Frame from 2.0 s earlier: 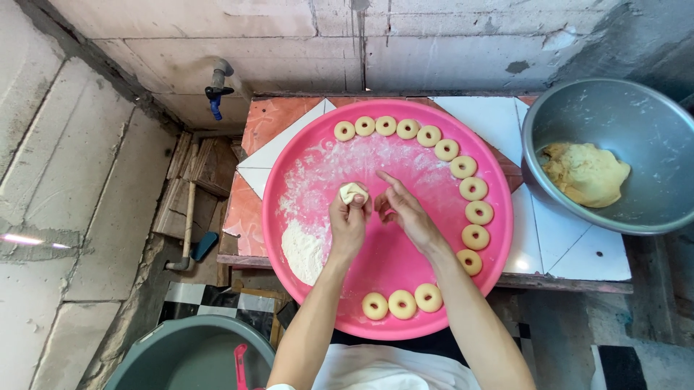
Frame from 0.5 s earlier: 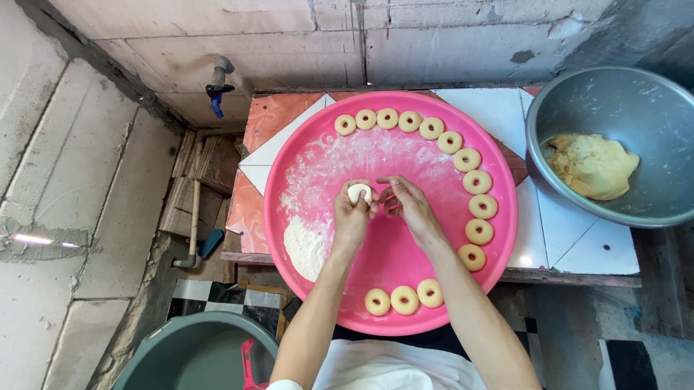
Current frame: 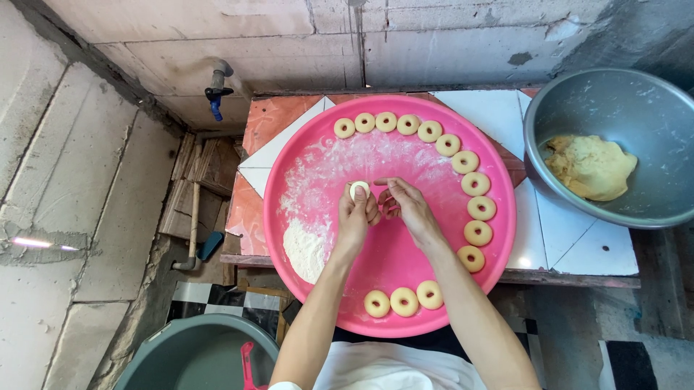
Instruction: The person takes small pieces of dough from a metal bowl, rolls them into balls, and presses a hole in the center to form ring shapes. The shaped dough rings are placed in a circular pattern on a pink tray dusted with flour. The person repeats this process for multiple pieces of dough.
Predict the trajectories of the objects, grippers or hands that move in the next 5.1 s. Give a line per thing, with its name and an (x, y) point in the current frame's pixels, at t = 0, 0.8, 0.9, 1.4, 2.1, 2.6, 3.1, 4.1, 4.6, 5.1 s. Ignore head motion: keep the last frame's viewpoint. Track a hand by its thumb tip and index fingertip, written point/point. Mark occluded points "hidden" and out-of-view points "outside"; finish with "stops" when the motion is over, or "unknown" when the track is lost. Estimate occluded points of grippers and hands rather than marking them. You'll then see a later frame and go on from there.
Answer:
small pale dough piece: (360, 191) (405, 184) (404, 187) (398, 192) (387, 190) (370, 195) (366, 188) (357, 190) (358, 189) (402, 189)
left hand: (358, 186)/(370, 187) (365, 187)/(376, 166) (364, 186)/(377, 169) (362, 185)/(377, 174) (387, 193)/(386, 175) (376, 192)/(383, 181) (372, 188)/(379, 179) (348, 180)/(360, 173) (346, 183)/(374, 185) (370, 189)/(379, 172)
right hand: (392, 181)/(376, 181) (398, 183)/(391, 183) (397, 183)/(390, 181) (388, 194)/(383, 186) (384, 192)/(387, 166) (389, 191)/(371, 172) (387, 187)/(369, 177) (379, 185)/(364, 186) (374, 185)/(359, 181) (401, 182)/(389, 188)

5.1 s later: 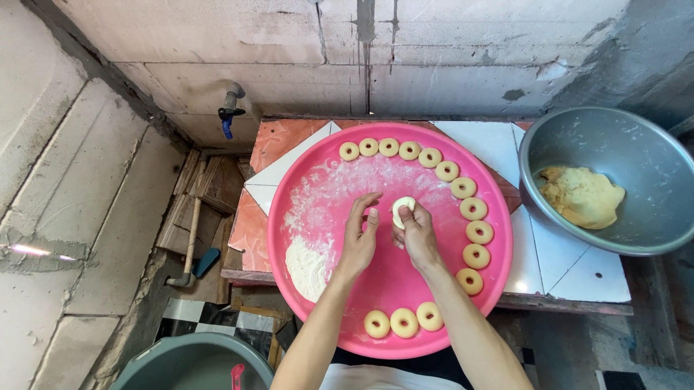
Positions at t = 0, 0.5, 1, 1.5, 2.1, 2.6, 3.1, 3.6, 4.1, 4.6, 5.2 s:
small pale dough piece: (403, 210) (395, 213) (388, 224) (368, 209) (356, 214) (349, 222) (402, 204) (388, 222) (374, 220) (388, 223) (409, 212)
left hand: (373, 208)/(382, 193) (376, 209)/(385, 196) (392, 219)/(392, 208) (377, 214)/(367, 188) (344, 205)/(347, 190) (335, 199)/(352, 226) (374, 217)/(390, 189) (384, 211)/(405, 202) (350, 200)/(391, 213) (398, 238)/(389, 187) (389, 216)/(390, 198)
right hand: (402, 203)/(391, 209) (401, 202)/(386, 203) (399, 206)/(383, 195) (398, 203)/(380, 204) (389, 210)/(379, 204) (380, 219)/(372, 207) (392, 209)/(398, 185) (386, 217)/(388, 234) (381, 221)/(373, 236) (383, 216)/(382, 238) (403, 209)/(394, 206)

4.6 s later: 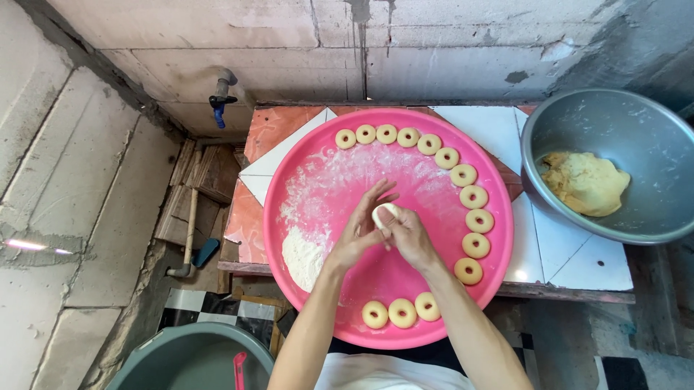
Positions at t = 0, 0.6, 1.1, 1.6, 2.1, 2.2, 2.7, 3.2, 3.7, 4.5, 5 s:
small pale dough piece: (385, 214) (407, 203) (389, 210) (340, 201) (358, 204) (358, 201) (349, 200) (349, 197) (354, 198) (398, 194) (394, 199)
left hand: (395, 230)/(386, 178) (386, 207)/(387, 189) (392, 214)/(398, 195) (332, 191)/(348, 197) (360, 202)/(366, 192) (361, 202)/(363, 190) (340, 195)/(354, 201) (350, 194)/(359, 192) (357, 200)/(358, 186) (376, 211)/(378, 187) (379, 212)/(384, 191)
right hand: (380, 207)/(379, 230) (401, 199)/(392, 197) (390, 209)/(388, 187) (376, 214)/(372, 192) (389, 202)/(385, 187) (388, 202)/(383, 188) (389, 200)/(382, 190) (388, 201)/(379, 193) (384, 199)/(375, 191) (405, 189)/(395, 177) (405, 193)/(394, 198)

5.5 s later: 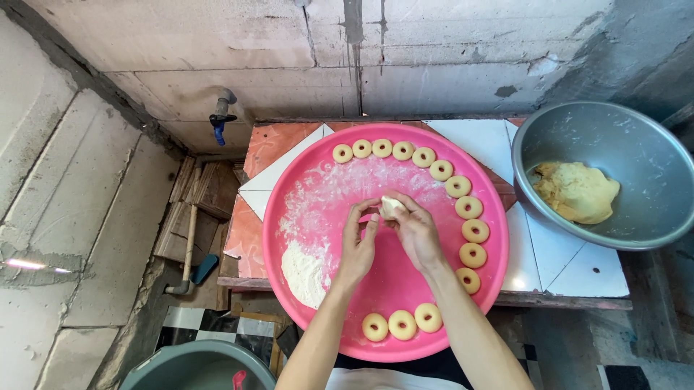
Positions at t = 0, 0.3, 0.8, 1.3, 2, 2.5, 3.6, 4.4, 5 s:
small pale dough piece: (390, 208) (388, 219) (358, 215) (357, 221) (355, 229) (377, 220) (350, 215) (357, 222) (353, 222)
left hand: (375, 216)/(380, 199) (389, 222)/(385, 197) (356, 207)/(369, 203) (329, 205)/(342, 236) (359, 225)/(353, 208) (366, 212)/(371, 196) (345, 207)/(354, 202) (354, 214)/(364, 216) (342, 204)/(354, 221)
right hand: (394, 209)/(386, 192) (383, 223)/(385, 195) (368, 231)/(372, 193) (377, 221)/(371, 208) (358, 243)/(356, 217) (375, 223)/(366, 214) (368, 232)/(368, 205) (378, 217)/(370, 210) (366, 228)/(364, 209)

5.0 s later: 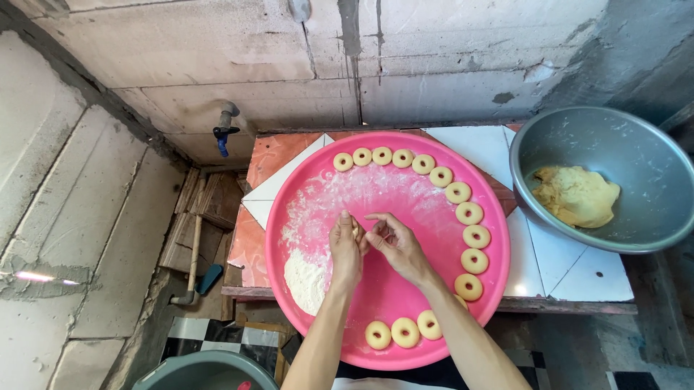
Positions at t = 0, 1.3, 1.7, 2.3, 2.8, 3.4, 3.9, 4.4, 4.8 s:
small pale dough piece: (355, 230) (389, 233) (383, 234) (380, 230) (382, 231) (384, 232) (385, 229) (396, 233) (393, 231)
left hand: (343, 212)/(355, 228) (363, 264)/(364, 227) (368, 264)/(375, 234) (363, 258)/(367, 217) (368, 265)/(365, 221) (366, 264)/(367, 220) (366, 255)/(368, 220) (367, 248)/(367, 219) (368, 247)/(366, 220)
right hand: (367, 235)/(365, 216) (387, 233)/(392, 219) (391, 240)/(385, 236) (381, 232)/(380, 211) (383, 237)/(378, 231) (381, 237)/(387, 212) (392, 241)/(388, 239) (392, 236)/(398, 212) (390, 234)/(388, 235)

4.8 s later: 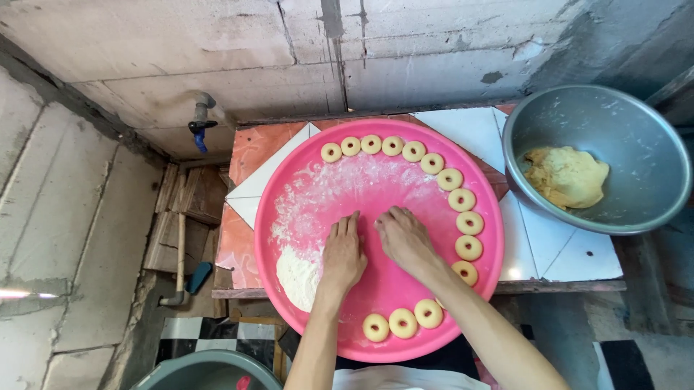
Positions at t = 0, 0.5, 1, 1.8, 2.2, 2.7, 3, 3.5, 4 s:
right hand: (383, 228)/(381, 229) (379, 220)/(381, 200) (390, 235)/(383, 232) (390, 232)/(380, 226) (389, 229)/(387, 214) (380, 227)/(378, 220) (393, 230)/(392, 231) (392, 229)/(390, 224) (389, 221)/(384, 199)

